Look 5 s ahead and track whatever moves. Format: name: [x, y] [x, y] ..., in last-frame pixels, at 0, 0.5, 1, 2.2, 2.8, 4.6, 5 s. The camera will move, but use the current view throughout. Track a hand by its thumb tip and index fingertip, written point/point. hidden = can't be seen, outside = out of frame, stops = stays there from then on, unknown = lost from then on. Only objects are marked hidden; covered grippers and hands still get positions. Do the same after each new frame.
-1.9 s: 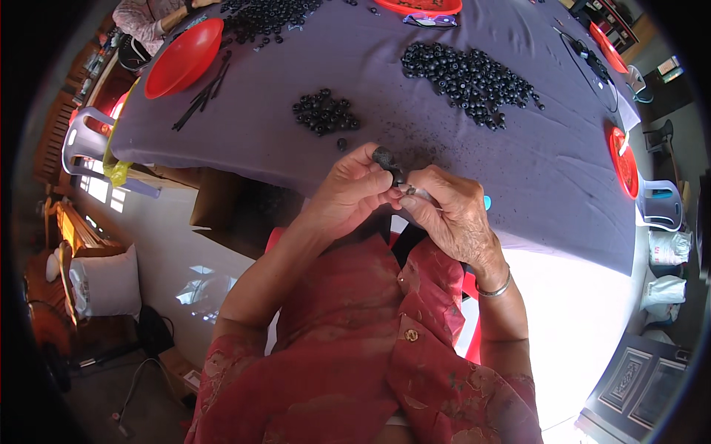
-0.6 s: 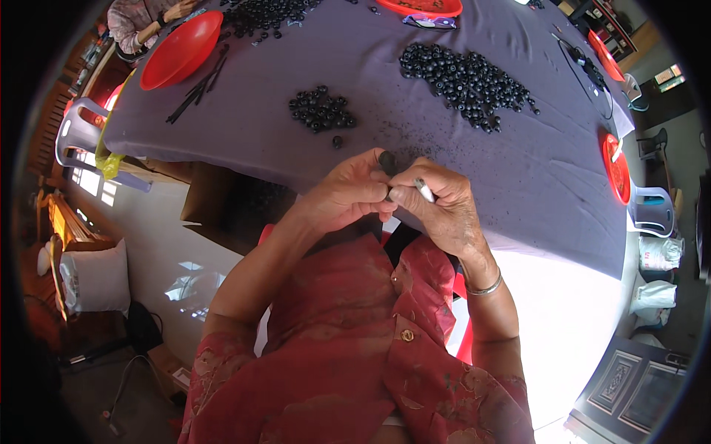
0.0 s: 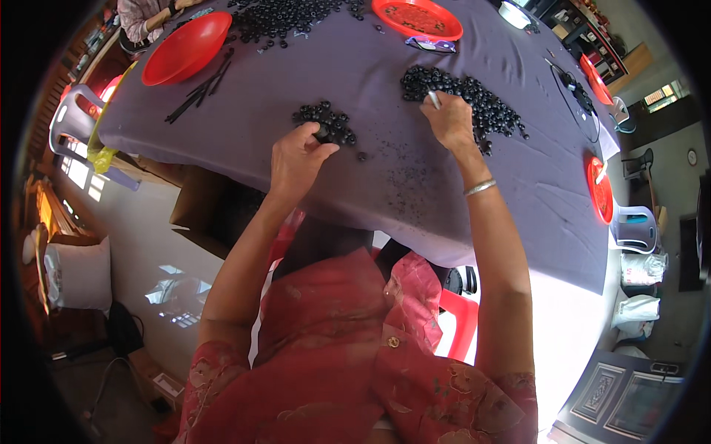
small craft knife with white and blue handle: [434, 100] [417, 101] [441, 206] [414, 212] [446, 184] [444, 188] [441, 188]
black bead: hidden [398, 108] [404, 200] [395, 195] [389, 196] hidden hidden
left hand: [332, 146]/[319, 135] [354, 149]/[351, 157] [393, 196]/[398, 186] [385, 187]/[388, 185] [387, 193]/[387, 192] [357, 137]/[348, 109] [365, 157]/[364, 128]
right hand: [422, 105]/[430, 106] [401, 114]/[407, 108] [400, 210]/[407, 193] [394, 217]/[407, 197] [439, 186]/[436, 180] [432, 185]/[445, 190] [430, 186]/[443, 191]

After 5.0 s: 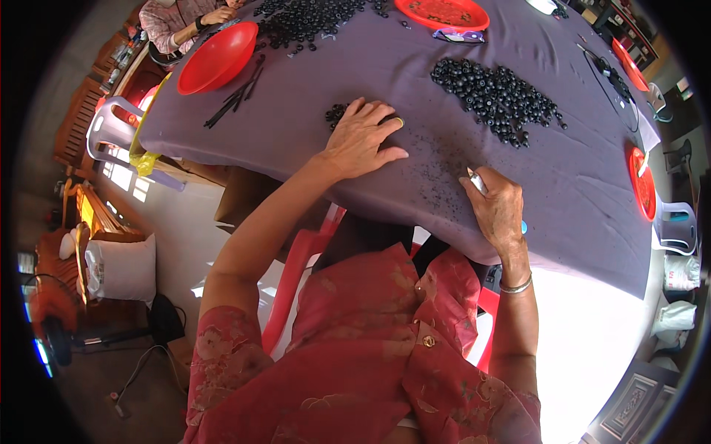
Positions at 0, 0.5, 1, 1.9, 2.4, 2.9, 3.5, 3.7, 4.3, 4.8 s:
small craft knife with white and blue handle: [478, 182] [474, 187] [472, 187] [487, 176] [506, 126] [448, 109] [432, 120] [430, 115] [427, 41] [469, 118]
small pile of black beads: [353, 119] [341, 110] [308, 123] hidden hidden hidden hidden hidden hidden hidden
left hand: [402, 152]/[398, 123] [373, 110]/[366, 98] [340, 124]/[332, 114] [249, 159]/[244, 157] [318, 144]/[308, 144] [330, 147]/[320, 146] [362, 150]/[355, 140] [363, 150]/[356, 141] [406, 117]/[400, 99] [403, 111]/[402, 99]
right hand: [467, 180]/[480, 185] [463, 185]/[476, 188] [461, 187]/[475, 190] [483, 174]/[490, 174] [490, 141]/[507, 126] [435, 131]/[449, 105] [425, 130]/[436, 126] [429, 128]/[437, 123] [430, 66]/[445, 65] [448, 126]/[451, 126]

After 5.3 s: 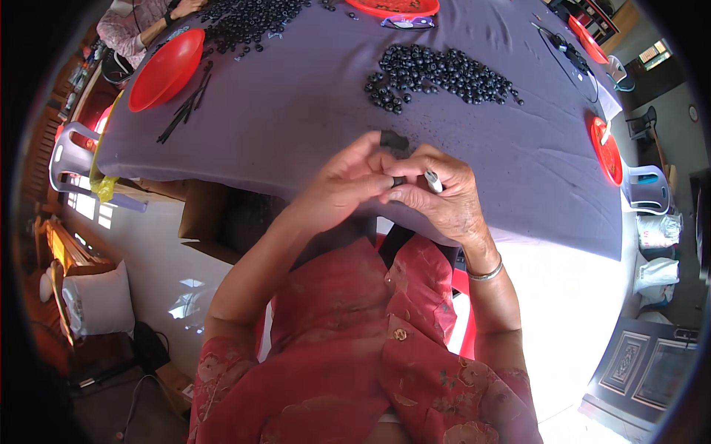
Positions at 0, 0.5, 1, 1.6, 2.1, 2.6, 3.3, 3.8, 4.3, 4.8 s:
small craft knife with white and blue handle: [433, 181] [432, 193] [420, 184] [411, 197] [437, 157] [422, 199] [406, 104] [417, 180] [425, 193] [420, 181]
black bead: [398, 181] [392, 200] [385, 180] [387, 181] [404, 204] [390, 200] [338, 145] [310, 117] stops
left hand: [391, 181]/[400, 143] [387, 194]/[391, 182] [377, 177]/[381, 165] [375, 178]/[379, 171] [397, 211]/[397, 203] [388, 196]/[391, 177] [317, 117]/[309, 106] [385, 172]/[386, 172] [379, 187]/[383, 182] [370, 180]/[371, 171]
right hand: [390, 195]/[390, 175] [390, 205]/[391, 195] [412, 186]/[413, 180] [390, 202]/[398, 187] [427, 162]/[429, 159] [389, 205]/[388, 192] [399, 116]/[411, 109] [396, 184]/[392, 167] [389, 200]/[393, 189] [407, 183]/[409, 180]

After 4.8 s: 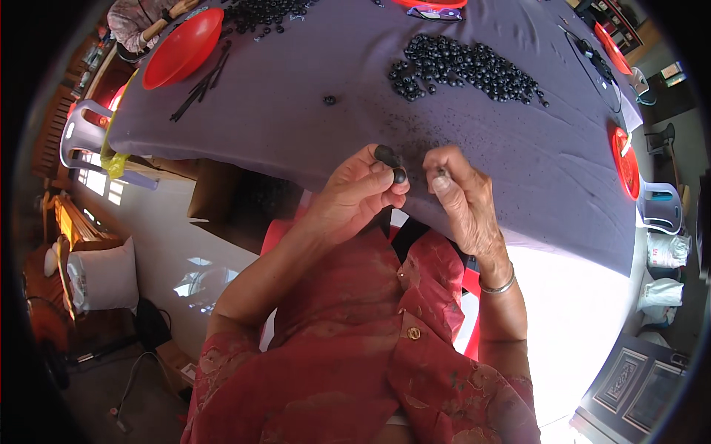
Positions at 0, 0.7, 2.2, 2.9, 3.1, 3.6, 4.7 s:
small craft knife with white and blue handle: [442, 175] [418, 191] [443, 100] [439, 130] [450, 179] [441, 190] [415, 195]
black bead: hidden hidden hidden [397, 137] [406, 173] [404, 187] [393, 180]
left hand: [390, 170]/[392, 161] [384, 172]/[385, 169] [325, 112]/[319, 102] [377, 137]/[378, 133] [395, 167]/[401, 164] [396, 181]/[400, 175] [384, 176]/[386, 169]
right hand: [429, 177]/[430, 174] [405, 193]/[409, 188] [431, 106]/[439, 104] [401, 144]/[402, 129] [405, 185]/[410, 166] [401, 199]/[406, 184] [398, 199]/[404, 189]

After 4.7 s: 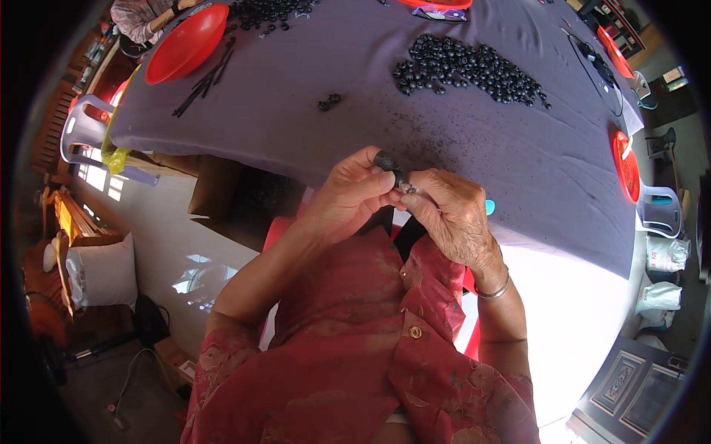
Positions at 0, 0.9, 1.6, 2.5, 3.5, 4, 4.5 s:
small craft knife with white and blue handle: [420, 193] [426, 197] [410, 83] [449, 195] [420, 193] [420, 192] [439, 180]
black bead: hidden hidden hidden [412, 189] [400, 174] [398, 177] [408, 187]
left hand: [389, 174]/[391, 167] [399, 183]/[401, 178] [330, 101]/[318, 95] [400, 178]/[408, 174] [389, 168]/[394, 160] [389, 173]/[392, 167] [400, 184]/[401, 181]
right hand: [402, 197]/[408, 187] [401, 193]/[404, 190] [399, 94]/[415, 89] [403, 204]/[406, 178] [407, 195]/[413, 179] [406, 195]/[408, 183] [434, 175]/[431, 175]

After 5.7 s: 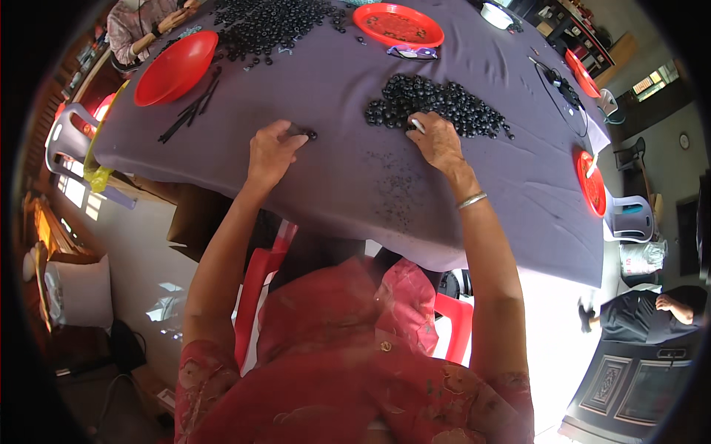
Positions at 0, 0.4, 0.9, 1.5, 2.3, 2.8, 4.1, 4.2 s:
small craft knife with white and blue handle: [418, 125] [408, 178] [410, 212] [410, 205] [390, 219] [406, 179] [397, 117] [397, 120]
black bead: hidden [385, 178] [379, 210] [374, 216] [367, 208] [390, 245] hidden hidden
left hand: [302, 137]/[296, 135] [372, 171]/[368, 168] [369, 202]/[376, 198] [370, 209]/[376, 204] [361, 208]/[363, 190] [376, 233]/[382, 209] [304, 141]/[295, 132] [307, 141]/[297, 133]
right hand: [412, 135]/[413, 121] [385, 184]/[386, 168] [375, 223]/[380, 205] [380, 211]/[378, 212] [379, 221]/[384, 216] [395, 186]/[398, 190] [386, 129]/[397, 120] [388, 133]/[398, 125]

